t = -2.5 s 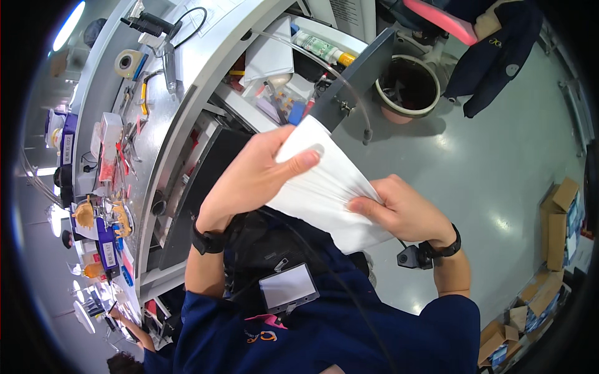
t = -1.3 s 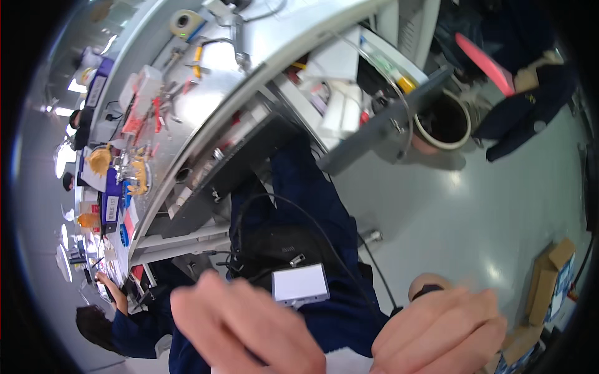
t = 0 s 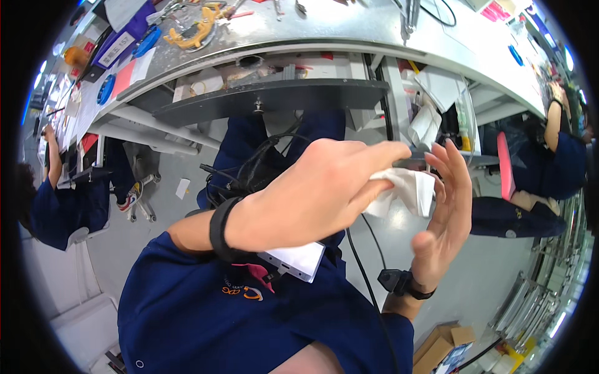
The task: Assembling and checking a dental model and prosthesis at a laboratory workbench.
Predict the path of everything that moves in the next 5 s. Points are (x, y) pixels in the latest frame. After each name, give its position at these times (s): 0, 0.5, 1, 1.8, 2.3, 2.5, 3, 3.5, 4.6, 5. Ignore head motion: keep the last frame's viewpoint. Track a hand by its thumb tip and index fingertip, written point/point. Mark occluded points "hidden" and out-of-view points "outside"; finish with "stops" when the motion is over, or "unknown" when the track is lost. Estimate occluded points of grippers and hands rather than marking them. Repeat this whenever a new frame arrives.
white tissue sheet: (402, 191) (347, 221) (373, 208) (403, 198) (497, 317) hidden hidden hidden hidden hidden
left hand: (379, 180)/(405, 148) (324, 210)/(346, 196) (342, 206)/(361, 188) (364, 204)/(375, 138) (408, 359)/(453, 336) (381, 365)/(384, 355) outside/(421, 358) outside/(467, 361) (388, 366)/(416, 348) outside/(453, 328)

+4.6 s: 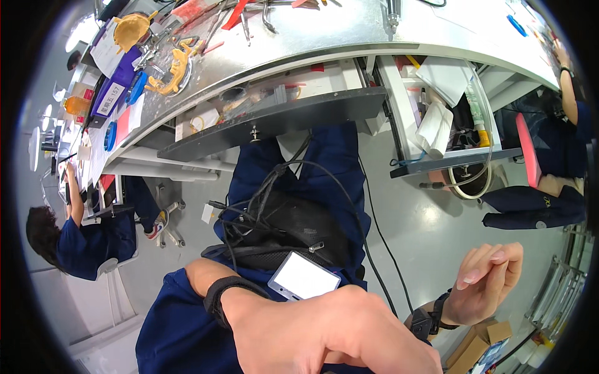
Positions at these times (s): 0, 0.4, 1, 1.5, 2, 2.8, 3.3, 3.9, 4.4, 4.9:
white tissue roll: (434, 129) (434, 129) (434, 129) (434, 129) (434, 129) (434, 129) (447, 135) (469, 152) (441, 126) (447, 82)
white tissue sheet: hidden hidden hidden hidden hidden (400, 220) (491, 180) hidden hidden hidden
white tissue sheet: hidden hidden hidden hidden hidden hidden hidden hidden (458, 170) (426, 239)
left hand: outside outside outside outside/(452, 372) outside (399, 223)/(411, 185) (455, 122)/(445, 113) (459, 166)/(466, 146) (455, 151)/(452, 136) (460, 112)/(443, 106)
right hand: (504, 262)/(492, 258) (496, 258)/(485, 256) (495, 255)/(480, 253) (497, 259)/(488, 254) (500, 255)/(490, 254) (427, 223)/(427, 192) (502, 182)/(495, 186) (492, 175)/(487, 148) (481, 189)/(494, 177) (434, 229)/(430, 222)

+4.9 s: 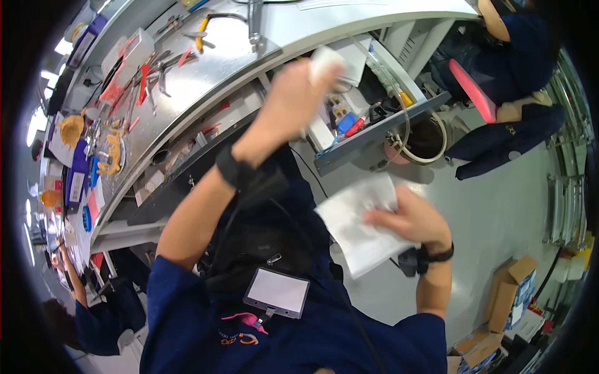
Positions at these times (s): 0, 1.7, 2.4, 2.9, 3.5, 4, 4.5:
white tissue roll: (325, 67) (343, 117) stops
white tissue sheet: (363, 223) outside outside outside outside (233, 248) (218, 303)
left hand: (348, 89)/(334, 91) outside outside outside unknown
right hand: (365, 211)/(363, 205) (496, 302)/(455, 276) (510, 288)/(478, 270) (517, 268)/(492, 255) (519, 262)/(493, 254) (458, 242)/(418, 177) (233, 300)/(231, 268)

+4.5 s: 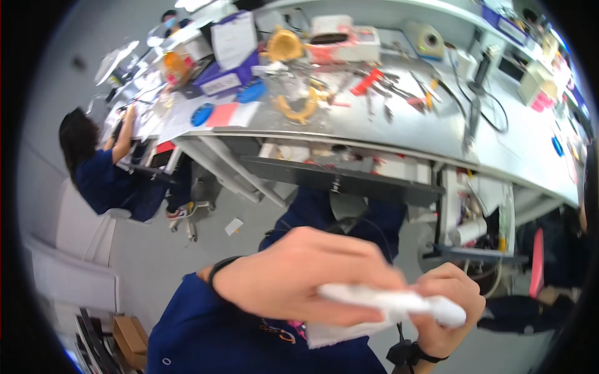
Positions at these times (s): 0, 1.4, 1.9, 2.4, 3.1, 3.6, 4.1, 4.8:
white tissue sheet: (384, 307) outside (432, 271) (431, 290) (441, 295) (446, 309) outside hidden
left hand: (382, 318)/(411, 281) outside/(414, 371) (413, 259)/(429, 258) (419, 286)/(437, 272) (435, 283)/(437, 277) (445, 301)/(453, 284) outside outside
right hand: (393, 310)/(407, 288) (453, 365)/(462, 342) (457, 280)/(445, 267) (425, 298)/(448, 269) (451, 303)/(457, 288) (448, 313)/(463, 292) outside/(459, 373) outside

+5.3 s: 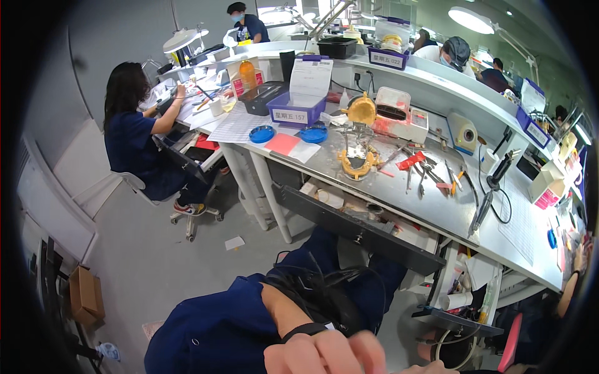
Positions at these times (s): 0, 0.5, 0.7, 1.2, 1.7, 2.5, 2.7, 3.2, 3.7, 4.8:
left hand: outside outside outside outside outside outside outside (353, 350)/(350, 352) (349, 314)/(353, 326) (422, 319)/(440, 298)
right hand: outside outside outside outside outside outside outside outside outside (437, 330)/(445, 319)

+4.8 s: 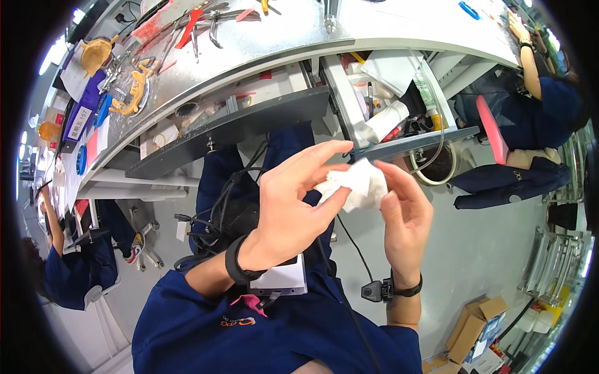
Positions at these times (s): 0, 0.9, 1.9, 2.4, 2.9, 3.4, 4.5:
left hand: (345, 189)/(346, 145) outside outside (125, 357)/(161, 370) (49, 227)/(56, 220) (49, 229)/(58, 225) outside
right hand: (379, 194)/(381, 169) (400, 363)/(412, 359) (429, 156)/(425, 154) unknown

